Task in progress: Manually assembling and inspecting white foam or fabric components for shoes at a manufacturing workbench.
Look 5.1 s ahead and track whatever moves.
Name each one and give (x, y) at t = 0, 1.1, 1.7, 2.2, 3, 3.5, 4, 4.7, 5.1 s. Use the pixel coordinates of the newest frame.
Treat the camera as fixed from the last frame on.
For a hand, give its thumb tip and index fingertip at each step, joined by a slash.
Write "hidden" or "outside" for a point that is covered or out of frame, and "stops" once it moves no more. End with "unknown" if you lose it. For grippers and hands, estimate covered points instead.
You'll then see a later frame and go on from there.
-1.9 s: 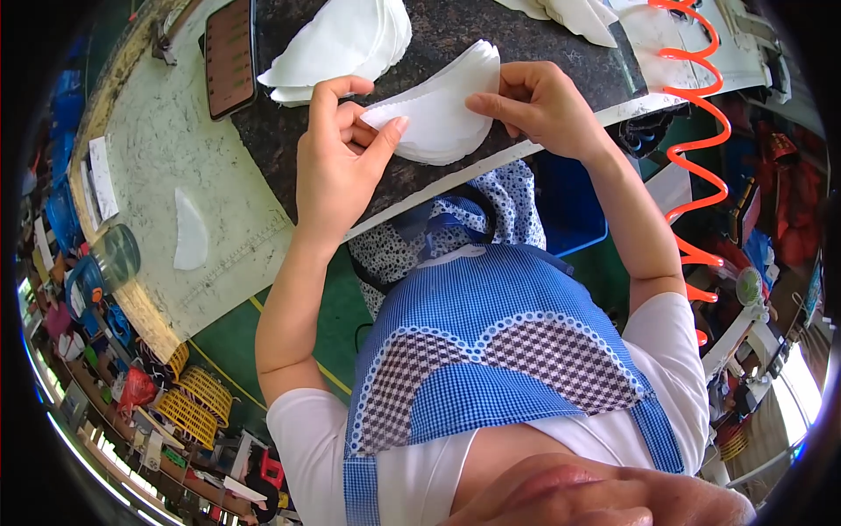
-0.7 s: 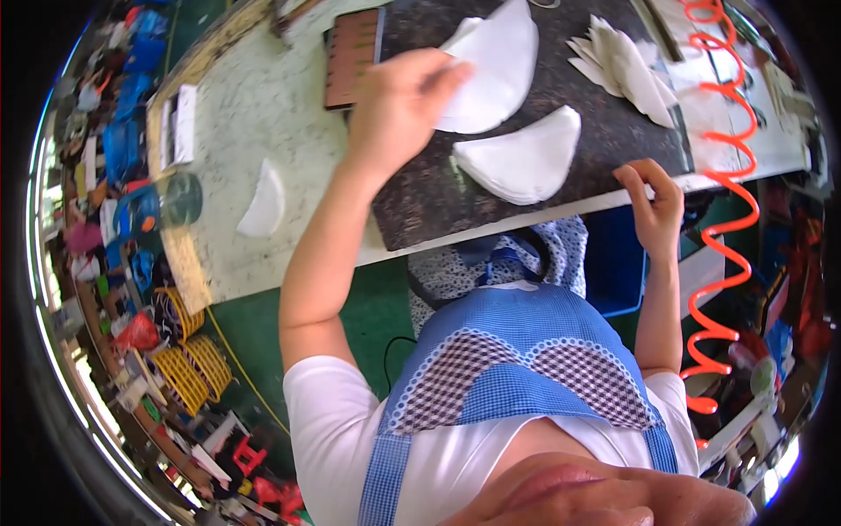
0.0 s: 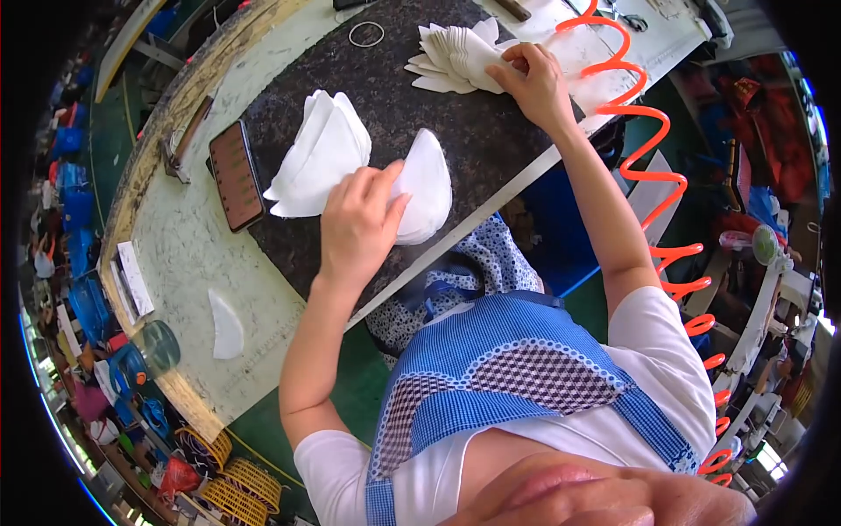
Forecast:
white crescent fabric piece: (423, 187) (411, 178) (411, 178) (411, 178) (411, 178) (411, 178) (411, 178) (402, 201) (423, 252)
scalloped white adhesive piece: (484, 63) (435, 241) (430, 208) (448, 299) (527, 247) (425, 295) (405, 203) (409, 221) hidden
left hand: (403, 197)/(399, 176) (439, 213)/(425, 204) (437, 204)/(425, 192) (455, 281)/(450, 205) (549, 361)/(528, 347) (374, 256)/(409, 265) (376, 219)/(336, 189) (405, 270)/(393, 226) (374, 268)/(404, 272)
right hand: (495, 69)/(512, 60) (466, 214)/(461, 214) (462, 163)/(450, 177) (467, 280)/(468, 284) (519, 113)/(499, 133) (509, 259)/(510, 249) (433, 180)/(455, 178) (444, 261)/(458, 233) (436, 218)/(419, 146)

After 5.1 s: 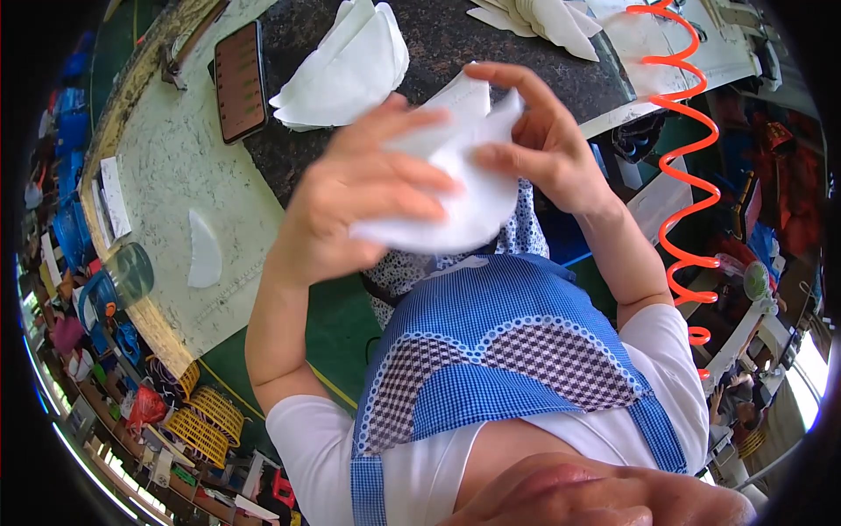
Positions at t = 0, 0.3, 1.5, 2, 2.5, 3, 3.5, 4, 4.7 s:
stack of white crescent fabric pieces: (460, 95) (460, 95) (460, 95) (460, 95) (460, 95) (460, 95) (460, 95) (460, 95) (453, 185)
white crescent fabric piece: (460, 191) (442, 127) (473, 132) (473, 132) (473, 132) (473, 132) (473, 132) hidden hidden
scalloped white adhesive piece: hidden hidden hidden (448, 220) (484, 185) (451, 206) (485, 258) (435, 141) (465, 181)
tan backing paper: hidden hidden hidden (451, 226) (549, 181) (598, 161) hidden hidden hidden
left hand: (396, 199)/(434, 210) (466, 223)/(462, 154) (479, 116)/(514, 66) (477, 177)/(472, 171) (480, 191)/(496, 204) (326, 96)/(365, 176) (476, 261)/(457, 168) (405, 142)/(372, 115) (458, 214)/(471, 193)
right hand: (481, 156)/(472, 74) (493, 93)/(509, 56) (498, 100)/(495, 81) (502, 173)/(506, 178) (521, 124)/(476, 139) (621, 137)/(619, 136) (498, 263)/(489, 247) (461, 134)/(476, 135) (509, 66)/(543, 86)

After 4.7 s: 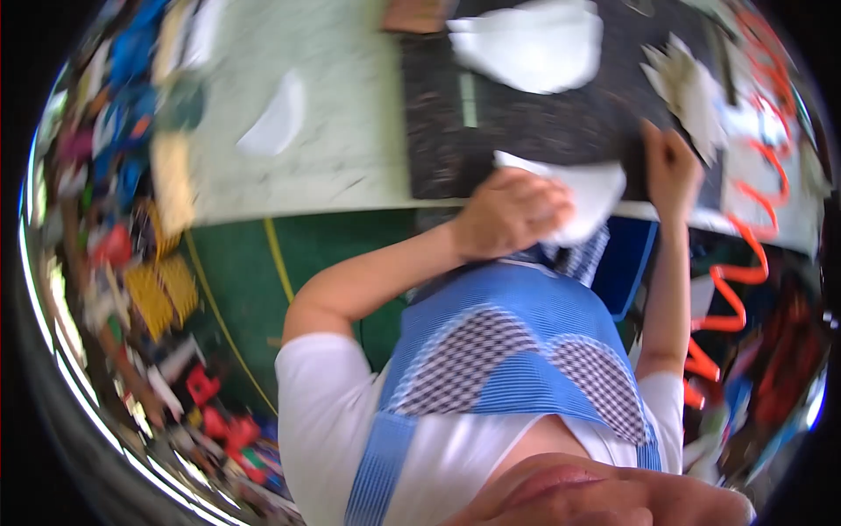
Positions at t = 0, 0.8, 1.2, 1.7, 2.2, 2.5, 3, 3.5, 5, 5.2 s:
stack of white crescent fabric pieces: (576, 195) (294, 104) (276, 119) stops
scalloped white adhesive piece: (578, 197) (294, 104) (276, 119) stops
white crescent fabric piece: hidden hidden (546, 45) (605, 158) stops
scalloped white adhesive piece: hidden hidden hidden (699, 116) (638, 101) (629, 153) (614, 227) (627, 217) (500, 224) (556, 253)
tan backing paper: hidden hidden hidden hidden hidden hidden (611, 256) (632, 164) hidden hidden
left hand: (549, 221)/(572, 210) (296, 155)/(285, 114) (537, 46)/(523, 16) (588, 147)/(585, 134) (653, 187)/(712, 190) (644, 150)/(632, 142) (635, 234)/(661, 205) (607, 312)/(605, 307) (457, 117)/(500, 172) (594, 233)/(571, 211)
right hand: (648, 126)/(663, 158) (659, 130)/(669, 157) (674, 156)/(673, 185) (709, 141)/(719, 145) (682, 155)/(691, 143) (662, 155)/(651, 147) (628, 220)/(609, 217) (660, 125)/(630, 133) (650, 256)/(635, 264) (620, 247)/(605, 250)

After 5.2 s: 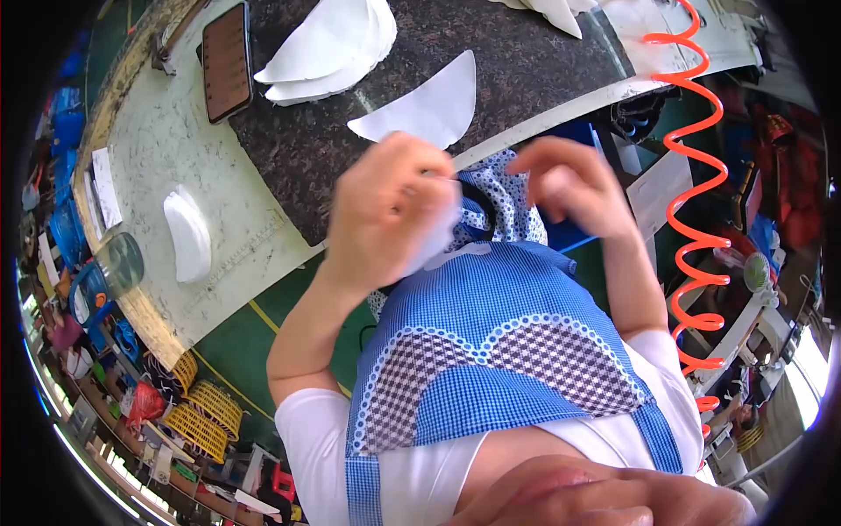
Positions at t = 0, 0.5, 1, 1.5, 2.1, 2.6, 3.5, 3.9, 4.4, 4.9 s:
white crescent fabric piece: (427, 110) (427, 110) (427, 110) (366, 167) (431, 106) stops
scalloped white adhesive piece: (436, 230) (431, 118) (435, 119) (361, 174) hidden hidden hidden hidden hidden hidden
scalloped white adhesive piece: hidden hidden hidden (563, 0) outside (445, 175) (491, 211) (395, 192) (389, 220) (350, 229)
left hand: (451, 191)/(443, 175) (408, 123)/(374, 82) (400, 137)/(377, 83) (358, 196)/(368, 187) (465, 193)/(497, 146) (455, 145)/(450, 151) (455, 215)/(403, 225) (287, 92)/(324, 155) (268, 119)/(318, 192) (234, 158)/(318, 181)
right hand: (530, 177)/(522, 186) (468, 104)/(486, 110) (466, 115)/(490, 114) (578, 14)/(595, 23) (560, 45)/(567, 35) (479, 141)/(478, 143) (604, 71)/(585, 78) (570, 147)/(563, 141) (461, 206)/(453, 197) (576, 172)/(576, 180)

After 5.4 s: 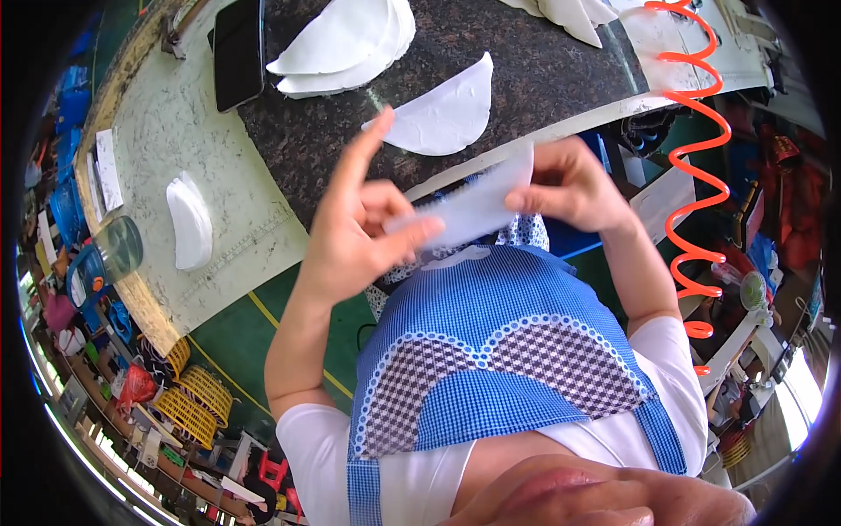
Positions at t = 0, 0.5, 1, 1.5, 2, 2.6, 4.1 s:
scalloped white adhesive piece: (470, 208) (443, 123) (441, 116) (429, 124) (429, 124) (429, 124) hidden
white crescent fabric piece: (335, 39) (335, 39) (335, 39) (346, 27) (331, 15) outside hidden
scalloped white adhesive piece: hidden hidden hidden hidden hidden (571, 12) (488, 168)
left hand: (440, 217)/(383, 110) (416, 130)/(388, 108) (459, 208)/(445, 126) (348, 34)/(324, 21) (319, 3)/(304, 7) outside/(264, 0) (532, 160)/(516, 115)
right hand: (503, 198)/(497, 185) (472, 112)/(491, 119) (470, 126)/(508, 119) (510, 99)/(510, 95) (555, 92)/(554, 94) (591, 39)/(601, 33) (544, 162)/(559, 156)

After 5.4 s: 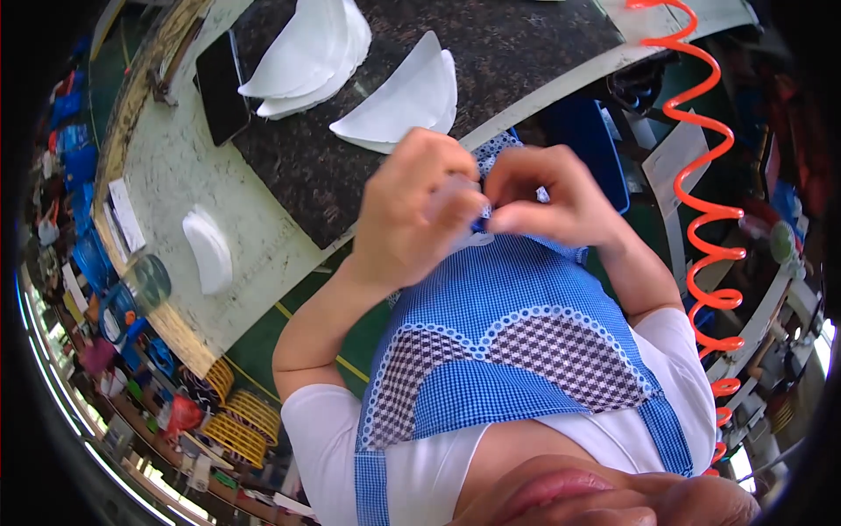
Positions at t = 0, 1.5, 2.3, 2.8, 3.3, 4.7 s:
white crescent fabric piece: (401, 100) (416, 191) (440, 98) stops
scalloped white adhesive piece: hidden hidden outside (406, 20) (443, 152) (397, 183)
left hand: (469, 195)/(461, 158) (377, 210)/(405, 204) (435, 180)/(421, 136) (463, 116)/(502, 66) (429, 133)/(417, 124) (315, 104)/(373, 155)
right hand: (511, 200)/(514, 189) (453, 136)/(425, 54) outside (480, 39)/(480, 24) (464, 133)/(459, 137) (572, 141)/(568, 136)

